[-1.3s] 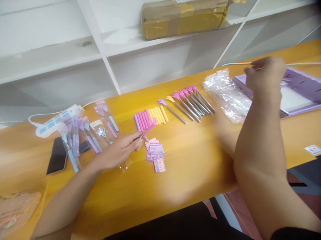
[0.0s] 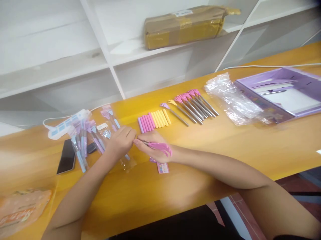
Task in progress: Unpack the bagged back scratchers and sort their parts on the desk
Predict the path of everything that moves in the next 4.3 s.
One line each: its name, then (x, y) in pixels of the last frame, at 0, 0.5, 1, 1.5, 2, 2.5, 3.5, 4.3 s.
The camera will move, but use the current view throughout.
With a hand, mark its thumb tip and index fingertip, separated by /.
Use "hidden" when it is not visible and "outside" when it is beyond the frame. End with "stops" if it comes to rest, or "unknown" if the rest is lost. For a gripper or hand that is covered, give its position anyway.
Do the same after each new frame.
pink back scratcher with metal shaft: (148, 143) (148, 144) (154, 156) (157, 175) (158, 186) (158, 190) (161, 151) (228, 153)
pink handle grip: hidden (134, 141) (138, 148) (142, 156) (144, 159) (143, 160) (144, 144) (121, 130)
left hand: (131, 133)/(130, 143) (134, 134)/(130, 142) (139, 144)/(138, 147) (144, 145)/(138, 151) (147, 148)/(138, 151) (148, 150)/(138, 151) (137, 135)/(137, 142) (116, 129)/(117, 135)
right hand: (135, 142)/(149, 148) (136, 144)/(149, 148) (135, 161)/(138, 165) (133, 175)/(154, 175) (134, 181)/(155, 185) (136, 185)/(156, 189) (138, 143)/(153, 151) (205, 145)/(210, 162)

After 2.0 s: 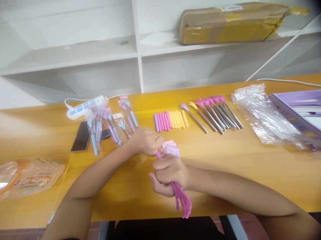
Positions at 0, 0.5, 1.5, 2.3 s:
pink back scratcher with metal shaft: (174, 183) (174, 188) (180, 150) (271, 169)
pink handle grip: (159, 155) (158, 155) (161, 139) (140, 121)
left hand: (164, 144)/(153, 145) (164, 146)/(153, 145) (156, 129)/(153, 137) (134, 119)/(135, 125)
right hand: (152, 174)/(174, 182) (152, 178)/(175, 187) (159, 137)/(170, 148) (241, 154)/(240, 173)

